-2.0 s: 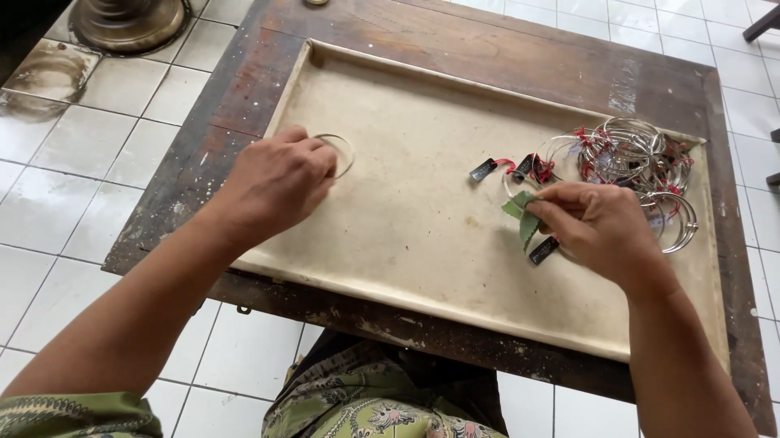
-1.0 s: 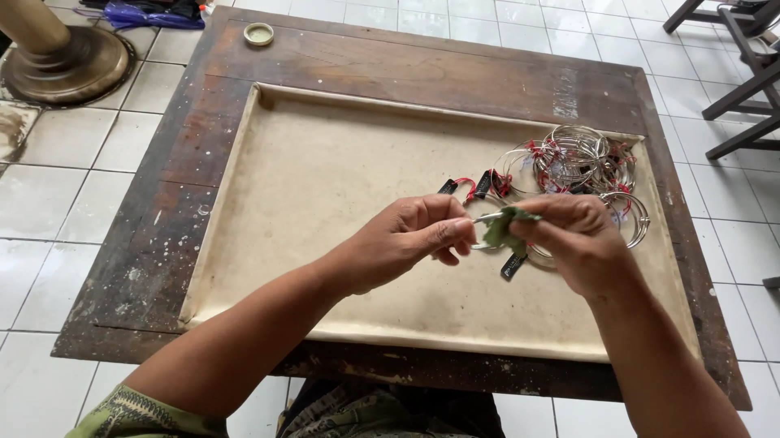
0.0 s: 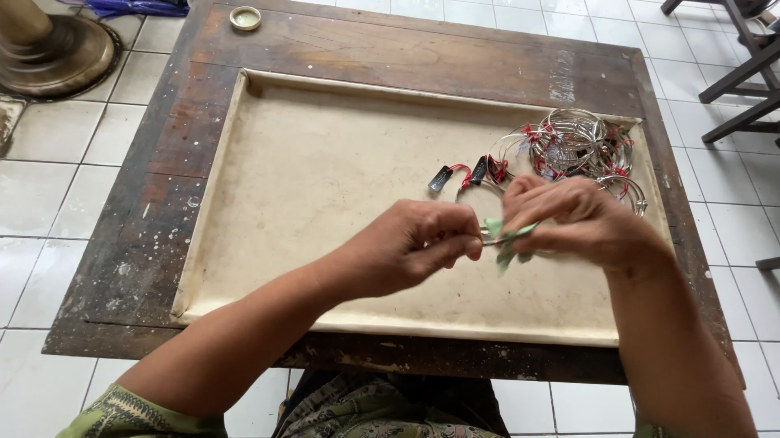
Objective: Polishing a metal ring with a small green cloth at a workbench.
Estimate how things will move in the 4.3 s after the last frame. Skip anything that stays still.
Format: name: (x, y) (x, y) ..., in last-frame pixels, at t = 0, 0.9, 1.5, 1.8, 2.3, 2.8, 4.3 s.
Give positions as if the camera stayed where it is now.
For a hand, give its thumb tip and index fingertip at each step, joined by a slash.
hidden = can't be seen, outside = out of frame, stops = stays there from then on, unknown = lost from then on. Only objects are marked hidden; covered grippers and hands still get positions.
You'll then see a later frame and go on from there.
silver metal bangle ring: (485, 237) (480, 237) (483, 239) (482, 237) (478, 234) (481, 233) (465, 212)
small green polishing cloth: (508, 238) (491, 252) (514, 239) (512, 243) (516, 250) (503, 260) (481, 223)
left hand: (473, 247)/(473, 261) (478, 258)/(475, 263) (462, 247)/(468, 262) (462, 245)/(466, 257) (463, 235)/(463, 251) (477, 259)/(472, 266) (454, 212)/(456, 224)
right hand: (517, 246)/(496, 247) (493, 266)/(480, 260) (522, 248)/(504, 244) (512, 249)/(499, 246) (520, 234)/(491, 238) (498, 254)/(484, 255) (499, 219)/(494, 214)

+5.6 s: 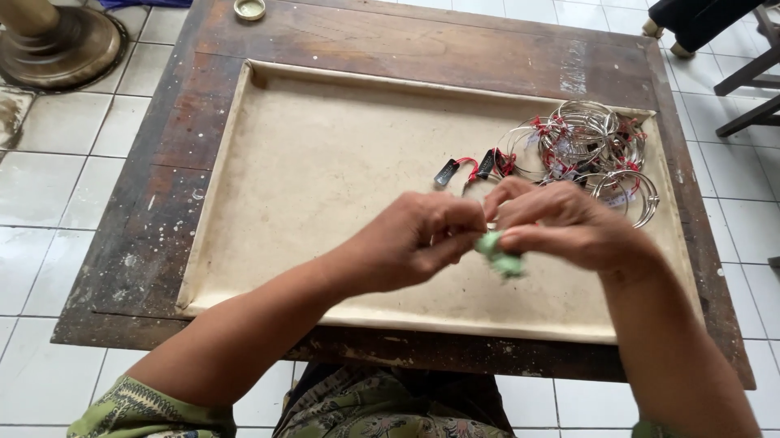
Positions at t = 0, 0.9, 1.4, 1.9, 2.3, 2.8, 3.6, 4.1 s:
small green polishing cloth: (500, 252) (532, 250) (492, 249) (495, 243) (523, 250) (496, 254) (490, 248) (526, 255)
left hand: (478, 244)/(469, 249) (475, 239)/(477, 258) (471, 239)/(459, 248) (475, 225)/(473, 243) (480, 230)/(473, 252) (480, 242)/(472, 255) (477, 235)/(458, 247) (485, 242)/(476, 261)
right hand: (507, 244)/(495, 259) (546, 238)/(530, 264) (500, 243)/(498, 256) (501, 236)/(496, 247) (533, 234)/(508, 254) (500, 249)/(480, 247) (492, 238)/(488, 251) (535, 241)/(517, 254)

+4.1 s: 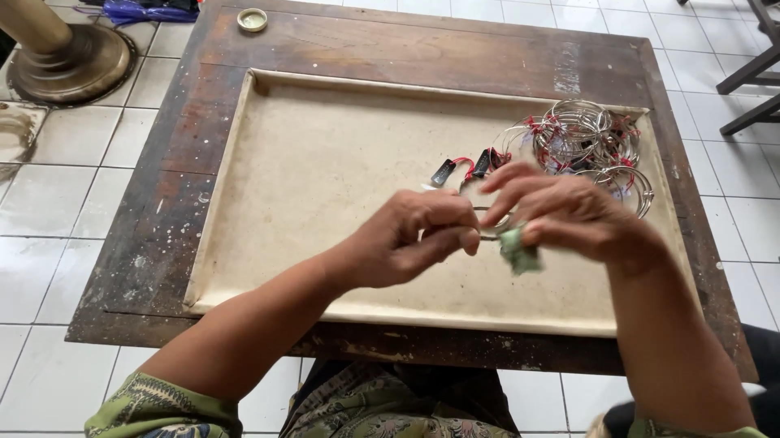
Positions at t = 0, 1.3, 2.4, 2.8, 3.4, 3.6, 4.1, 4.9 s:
silver metal bangle ring: (484, 224) (478, 218) (472, 213) (483, 221) (491, 227) (486, 228) (480, 227) (486, 210)
small green polishing cloth: (518, 249) (489, 248) (480, 238) (511, 237) (515, 252) (515, 239) (485, 255) (511, 221)
left hand: (476, 236)/(469, 255) (468, 236)/(455, 249) (465, 218)/(452, 232) (470, 232)/(468, 256) (482, 252)/(482, 267) (469, 235)/(470, 262) (475, 235)/(459, 249) (461, 210)/(467, 242)
right hand: (526, 235)/(510, 249) (501, 239)/(498, 252) (485, 240)/(474, 238) (520, 228)/(517, 249) (519, 250)/(509, 258) (525, 233)/(517, 248) (484, 253)/(480, 253) (530, 213)/(512, 222)

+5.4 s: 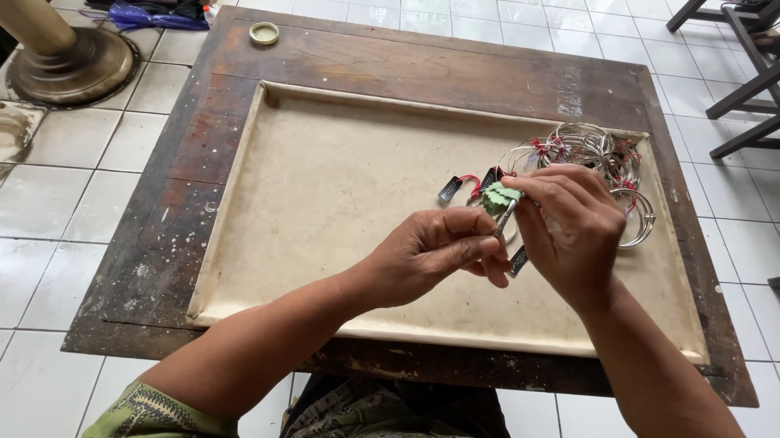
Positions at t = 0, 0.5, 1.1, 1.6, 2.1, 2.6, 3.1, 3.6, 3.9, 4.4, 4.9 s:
silver metal bangle ring: (501, 219) (509, 222) (508, 234) (511, 210) (498, 226) (498, 230) (474, 198) (463, 199) (450, 187) (443, 186) (441, 185)
small green polishing cloth: (500, 197) (515, 192) (507, 209) (510, 190) (496, 202) (493, 203) (476, 242) (460, 247) (455, 225) (449, 229) (451, 221)
left hand: (496, 244)/(499, 262) (504, 253)/(506, 270) (499, 248)/(504, 271) (494, 237)/(501, 251) (493, 234)/(499, 249) (495, 240)/(496, 255) (460, 174)/(474, 154) (464, 185)/(472, 164) (461, 185)/(459, 160) (445, 167)/(449, 153) (454, 180)/(449, 161)
right hand: (514, 190)/(507, 182) (535, 180)/(526, 180) (516, 211)/(525, 197) (538, 187)/(524, 173) (510, 202)/(506, 190) (497, 208)/(501, 197) (484, 243)/(480, 230) (463, 244)/(460, 237) (457, 217)/(450, 216) (453, 224)/(449, 214) (461, 217)/(455, 208)

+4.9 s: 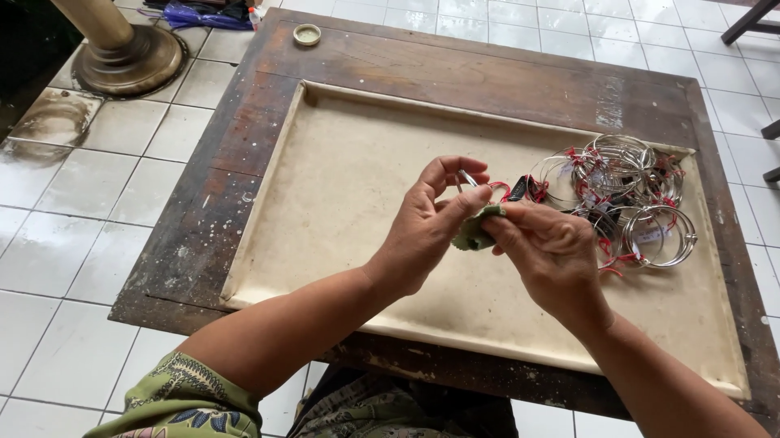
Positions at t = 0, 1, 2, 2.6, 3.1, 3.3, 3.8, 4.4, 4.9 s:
silver metal bangle ring: (469, 191) (501, 215) (519, 209) (523, 212) (517, 215) (522, 216) (526, 211) (530, 217) (512, 240)
small green polishing cloth: (477, 227) (500, 198) (523, 189) (522, 187) (517, 194) (521, 193) (522, 204) (553, 229) (522, 260)
left hand: (483, 187)/(479, 168) (500, 218)/(512, 239) (503, 239)/(515, 253) (515, 230)/(523, 244) (506, 234)/(517, 247) (516, 240)/(524, 257) (508, 232)/(526, 248) (500, 224)/(515, 256) (506, 252)/(494, 263)
right hand: (487, 224)/(482, 214) (505, 212)/(506, 203) (543, 186)/(532, 169) (536, 184)/(530, 175) (522, 189)/(529, 180) (530, 188)/(530, 176) (533, 205)/(529, 189) (570, 216)/(542, 202) (520, 255)/(513, 256)

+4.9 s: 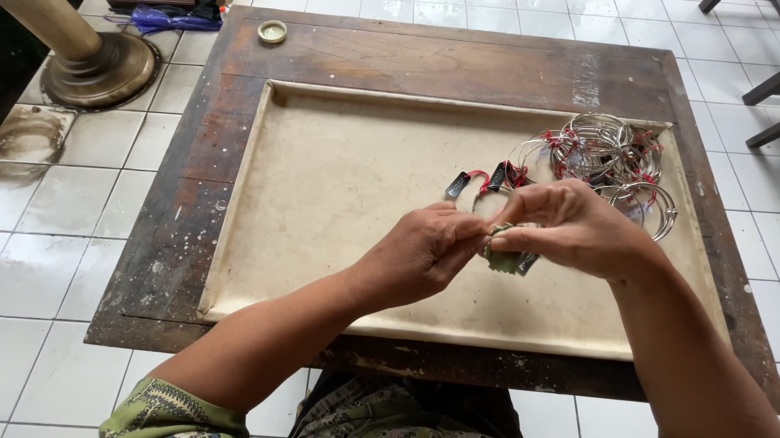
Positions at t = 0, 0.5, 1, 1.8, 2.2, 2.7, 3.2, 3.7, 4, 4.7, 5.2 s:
silver metal bangle ring: (490, 230) (494, 233) (492, 231) (488, 226) (496, 224) (498, 207) (501, 217) (501, 218) (501, 221) (498, 224) (498, 227)
small green polishing cloth: (502, 249) (512, 257) (506, 265) (505, 257) (519, 237) (524, 205) (520, 207) (522, 206) (517, 210) (508, 217) (520, 222)
left hand: (485, 242)/(474, 255) (488, 252)/(484, 259) (491, 246)/(474, 258) (479, 245)/(469, 261) (478, 231)/(485, 245) (480, 217)/(489, 233) (486, 235)/(488, 251) (489, 238)/(496, 253) (487, 242)/(494, 254) (474, 221)/(482, 227) (480, 225)/(490, 228)
right hand: (499, 245)/(493, 246) (512, 255)/(503, 259) (497, 261)/(497, 258) (494, 257)/(491, 256) (514, 226)/(518, 239) (519, 158)/(483, 193) (518, 168)/(481, 195) (534, 170)/(493, 192) (517, 167)/(482, 199) (516, 191)/(485, 212) (536, 189)/(508, 236)

